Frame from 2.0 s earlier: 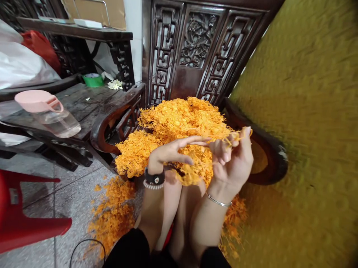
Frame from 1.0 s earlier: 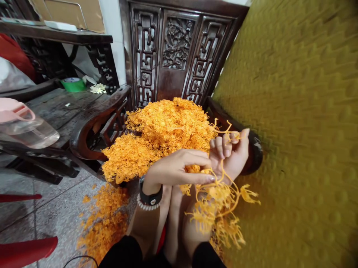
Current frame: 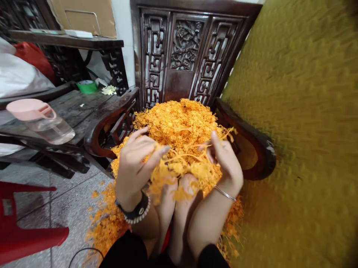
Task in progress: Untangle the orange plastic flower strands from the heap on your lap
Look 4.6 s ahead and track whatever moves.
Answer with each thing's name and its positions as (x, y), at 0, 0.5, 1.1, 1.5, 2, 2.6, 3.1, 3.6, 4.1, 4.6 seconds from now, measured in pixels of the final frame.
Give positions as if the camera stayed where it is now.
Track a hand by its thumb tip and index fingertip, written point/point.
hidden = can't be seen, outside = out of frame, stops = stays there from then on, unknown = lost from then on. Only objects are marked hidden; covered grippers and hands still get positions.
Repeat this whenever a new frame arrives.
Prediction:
orange plastic flower strand bunch: (185, 170) (185, 150) (202, 181) (242, 178) (207, 159) (200, 159) (214, 160) (222, 151) (201, 140) (204, 153)
left hand: (164, 148)/(163, 162) (181, 135)/(173, 153) (183, 135)/(172, 159) (169, 119)/(165, 144) (172, 125)/(181, 116) (195, 138)/(181, 156) (193, 132)/(203, 151) (128, 124)/(145, 131) (211, 147)/(190, 156) (213, 148)/(206, 162)
right hand: (215, 134)/(207, 154) (251, 148)/(232, 145) (209, 147)/(202, 173) (245, 146)/(229, 162) (213, 137)/(218, 156) (204, 144)/(214, 161) (234, 144)/(228, 159) (248, 140)/(243, 158) (207, 142)/(206, 156) (217, 137)/(214, 160)

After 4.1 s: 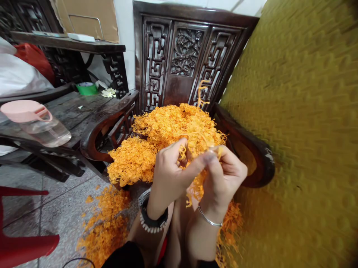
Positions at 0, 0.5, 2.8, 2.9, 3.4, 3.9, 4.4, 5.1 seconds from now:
orange plastic flower strand bunch: (200, 147) (203, 161) (196, 156) (200, 155) (207, 160) (201, 164) (192, 165) (185, 181)
left hand: (211, 155)/(189, 163) (212, 156)/(205, 170) unknown
right hand: (206, 150)/(206, 164) (217, 144)/(214, 168) (202, 150)/(209, 175) (209, 149)/(216, 174) (234, 155)/(227, 180) (265, 143)/(241, 167) (239, 134)/(226, 149) (218, 134)/(217, 144)

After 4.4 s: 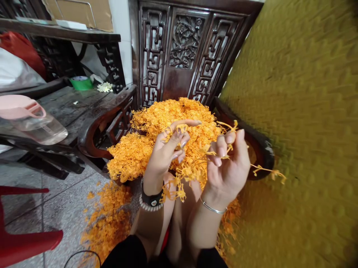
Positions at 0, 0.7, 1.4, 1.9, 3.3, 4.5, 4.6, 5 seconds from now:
orange plastic flower strand bunch: (196, 160) (188, 176) (188, 156) (192, 159) (215, 163) (183, 142) (184, 142) (170, 138)
left hand: (186, 127)/(194, 132) (192, 136)/(192, 150) (197, 132)/(186, 149) (183, 132)/(174, 151) (125, 135)/(126, 135) (181, 152)/(180, 132) (182, 152)/(180, 133) (162, 127)/(165, 125)
right hand: (245, 127)/(230, 143) (222, 127)/(220, 138) (201, 133)/(202, 136) (195, 152)/(202, 171) (249, 129)/(244, 145) (214, 128)/(201, 131) (214, 128)/(200, 130) (226, 128)/(212, 125)

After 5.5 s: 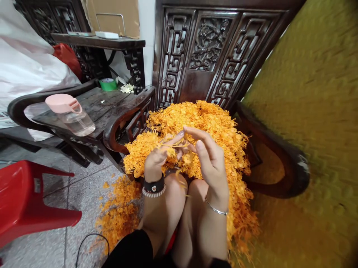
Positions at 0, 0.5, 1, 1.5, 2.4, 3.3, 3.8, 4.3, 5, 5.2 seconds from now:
orange plastic flower strand bunch: (179, 147) (185, 134) (189, 143) (183, 136) (190, 139) (201, 132) (202, 141) (193, 147) (203, 136) (201, 134)
left hand: (174, 148)/(182, 137) (152, 120)/(173, 118) (186, 137)/(188, 125) (188, 126)/(189, 124) (197, 126)/(194, 131) (198, 126)/(194, 129) (205, 133)/(203, 149) (191, 127)/(189, 149) (202, 126)/(199, 144) (203, 127)/(202, 145)
right hand: (195, 142)/(186, 131) (195, 143)/(197, 152) (192, 145)/(191, 145) (186, 146)/(195, 146) (197, 141)/(202, 142) (200, 144)/(199, 150) (226, 152)/(219, 164) (255, 167)/(249, 172) (209, 146)/(213, 139) (203, 147)/(205, 142)

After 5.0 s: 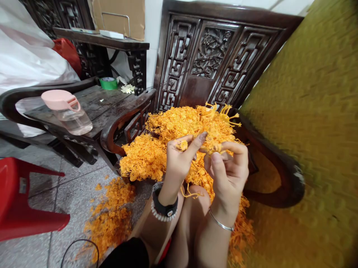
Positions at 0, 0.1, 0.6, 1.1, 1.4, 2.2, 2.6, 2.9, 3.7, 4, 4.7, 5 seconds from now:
orange plastic flower strand bunch: (207, 144) (205, 142) (203, 140) (209, 138) (209, 138) (207, 149) (186, 141) (196, 149) (198, 143) (199, 141) (183, 137) (196, 142)
left hand: (206, 134)/(202, 152) (208, 134)/(205, 152) (201, 135)/(205, 142) (205, 136)/(215, 134) (206, 138)/(213, 138) unknown
right hand: (212, 154)/(217, 148) (206, 154)/(208, 150) (213, 146)/(214, 142) (214, 146)/(215, 142) (210, 142)/(215, 136) (221, 153)/(217, 160) (242, 163)/(236, 167) (199, 159)/(202, 157) (199, 150)/(206, 140) (199, 151)/(203, 142) (259, 168)/(242, 173) (222, 165)/(222, 160)

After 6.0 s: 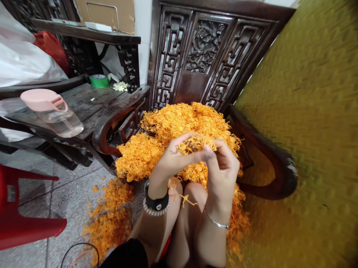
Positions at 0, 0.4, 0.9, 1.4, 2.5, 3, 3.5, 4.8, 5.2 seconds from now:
orange plastic flower strand bunch: (196, 145) (200, 157) (199, 157) (195, 160) (192, 169) (190, 162) (195, 153) (177, 143) (167, 145)
left hand: (208, 147)/(204, 133) (195, 134)/(189, 156) (205, 151)/(197, 164) (199, 166)/(185, 175) (212, 150)/(207, 177) (197, 160)/(193, 169) (198, 160)/(193, 174) (149, 123)/(169, 127) (145, 127)/(157, 125)
right hand: (203, 147)/(202, 145) (229, 160)/(218, 167) (232, 166)/(224, 170) (199, 161)/(199, 159) (307, 164)/(261, 154) (194, 160)/(197, 160) (196, 152)/(196, 162) (182, 149)/(180, 135) (166, 157)/(167, 135)

